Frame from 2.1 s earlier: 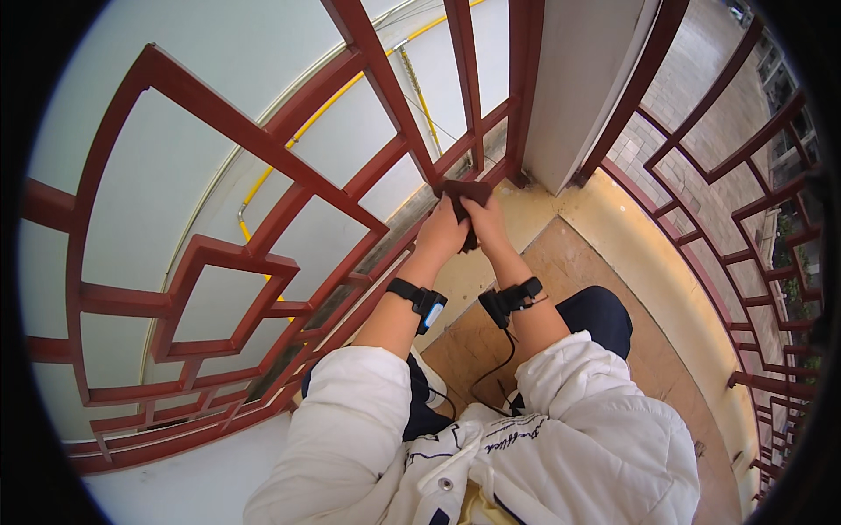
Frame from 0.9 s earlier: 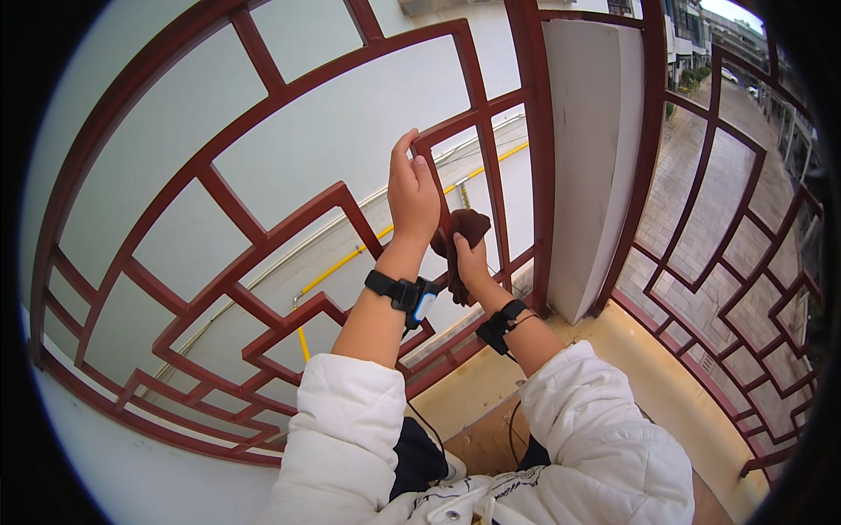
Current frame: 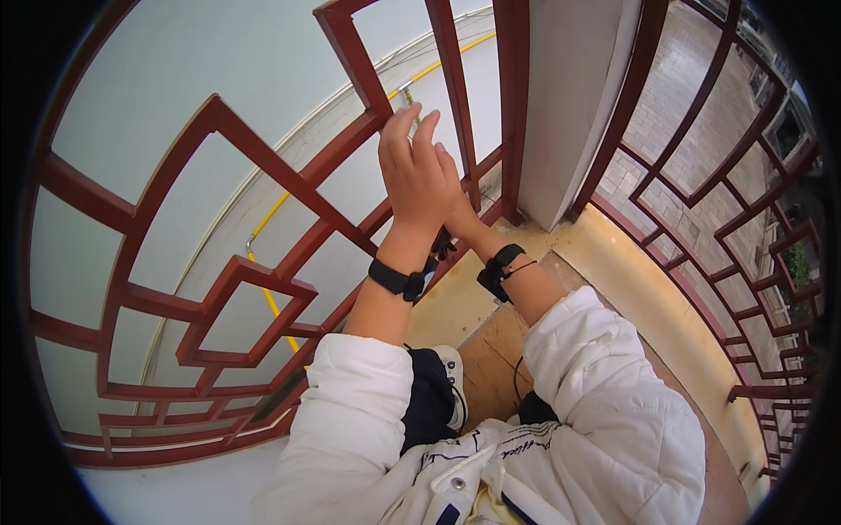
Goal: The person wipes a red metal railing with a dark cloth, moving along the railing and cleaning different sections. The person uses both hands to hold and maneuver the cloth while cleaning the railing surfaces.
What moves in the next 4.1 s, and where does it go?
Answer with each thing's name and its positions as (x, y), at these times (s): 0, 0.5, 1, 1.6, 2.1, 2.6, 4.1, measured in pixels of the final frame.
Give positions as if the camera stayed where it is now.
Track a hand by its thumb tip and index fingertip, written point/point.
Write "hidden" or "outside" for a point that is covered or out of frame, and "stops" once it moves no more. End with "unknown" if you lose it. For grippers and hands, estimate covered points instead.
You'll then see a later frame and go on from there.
dark brown cloth: (443, 241) (452, 189) (447, 164) (455, 161) (471, 131) (452, 1) (455, 55)
left hand: (436, 146)/(429, 113) (424, 189)/(421, 170) (471, 183)/(455, 159) (483, 190)/(459, 171) (480, 137)/(463, 121) (465, 3)/outside (452, 80)/(427, 65)
right hand: (425, 198)/(422, 181) (454, 212)/(446, 198) (467, 186)/(457, 177) (470, 167)/(485, 156) (485, 132)/(495, 125) (458, 10)/(480, 7) (465, 50)/(453, 47)

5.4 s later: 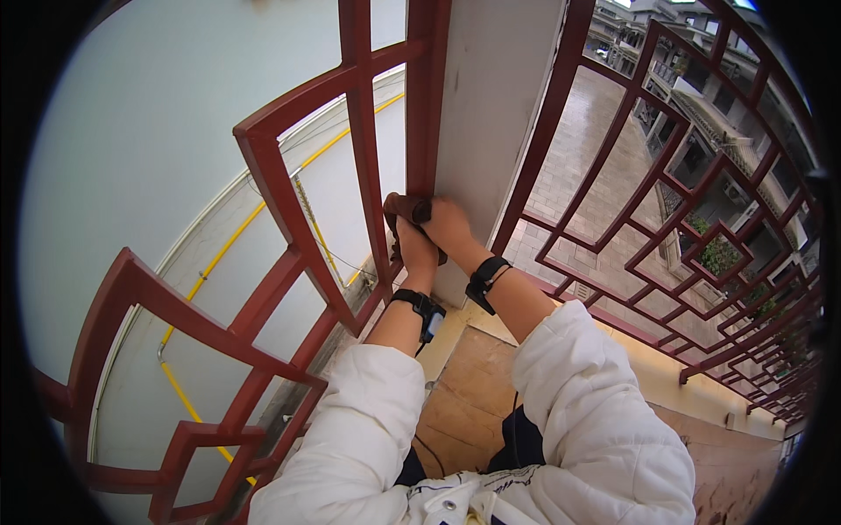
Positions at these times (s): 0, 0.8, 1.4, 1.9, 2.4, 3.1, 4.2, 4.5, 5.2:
dark brown cloth: (409, 210) (425, 83) (370, 165) (396, 260) (452, 286) (420, 253) (419, 265) (423, 256) (416, 291)
left hand: (432, 219)/(412, 205) (417, 115)/(416, 88) (381, 246)/(391, 238) (392, 279)/(392, 271) (415, 294)/(411, 285) (423, 251)/(417, 240) (424, 262)/(417, 255) (421, 250)/(417, 247) (414, 304)/(406, 294)
right hand: (422, 216)/(431, 207) (431, 62)/(411, 61) (365, 203)/(368, 176) (401, 290)/(400, 273) (440, 278)/(455, 265) (423, 270)/(427, 269) (421, 281)/(417, 274) (421, 275)/(416, 261) (411, 296)/(415, 297)

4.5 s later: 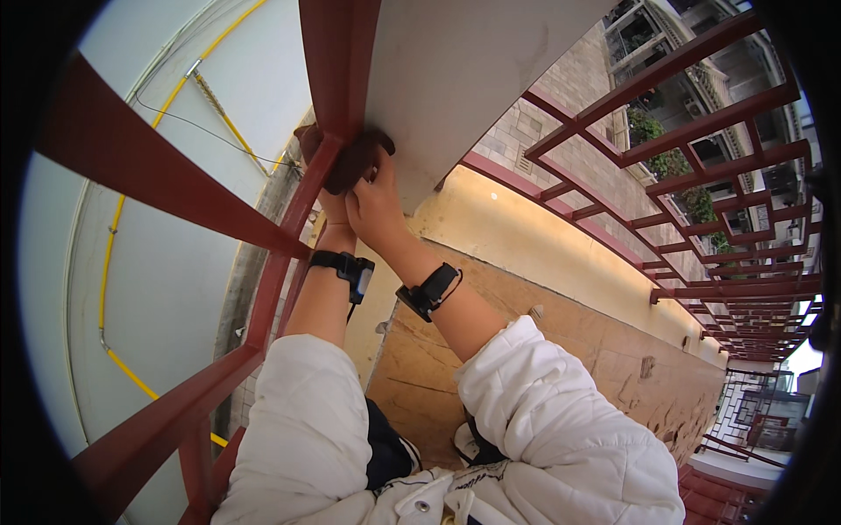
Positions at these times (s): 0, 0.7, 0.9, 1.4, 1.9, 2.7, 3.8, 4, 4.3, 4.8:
dark brown cloth: (352, 157) (346, 202) (335, 226) (334, 240) (337, 217) (328, 251) (320, 254) (324, 267) (321, 258) (355, 266)
left hand: (349, 148)/(340, 143) (345, 220)/(333, 207) (334, 254)/(321, 242) (333, 282)/(322, 269) (316, 269)/(300, 254) (313, 271)/(295, 253) (293, 282)/(286, 280) stops
right hand: (352, 187)/(342, 166) (341, 214)/(346, 208) (325, 240)/(335, 235) (324, 243)/(339, 237) (335, 221)/(330, 207) (319, 234)/(322, 225) (298, 248)/(291, 205) (299, 251)/(298, 209) (297, 248)/(298, 205) (374, 234)/(352, 231)

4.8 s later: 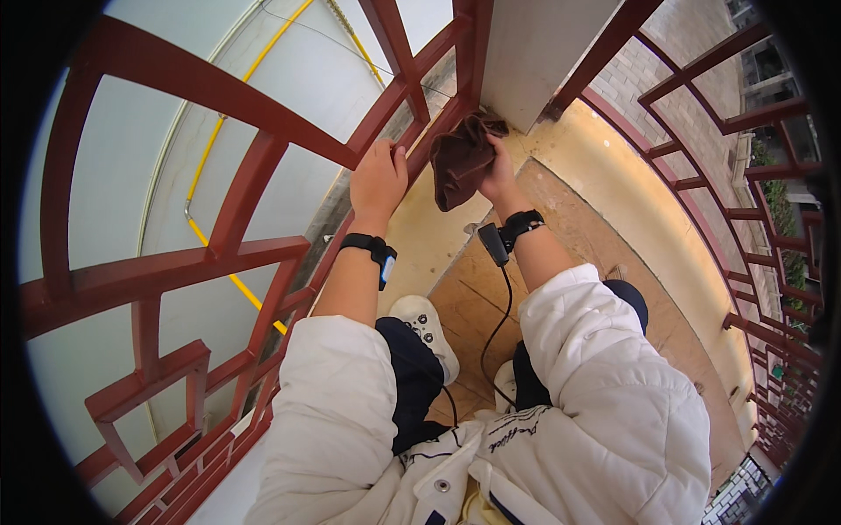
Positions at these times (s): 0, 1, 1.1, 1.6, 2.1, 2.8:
dark brown cloth: (461, 157) (432, 203) (457, 169) (462, 101) (405, 103) (383, 142)
left hand: (400, 148)/(391, 146) (368, 211)/(367, 204) (373, 220)/(362, 204) (393, 230)/(379, 197) (395, 245)/(390, 210) (383, 230)/(383, 211)
right hand: (486, 132)/(466, 126) (448, 171)/(435, 172) (464, 151)/(457, 143) (449, 90)/(478, 68) (402, 117)/(398, 94) (399, 153)/(387, 136)

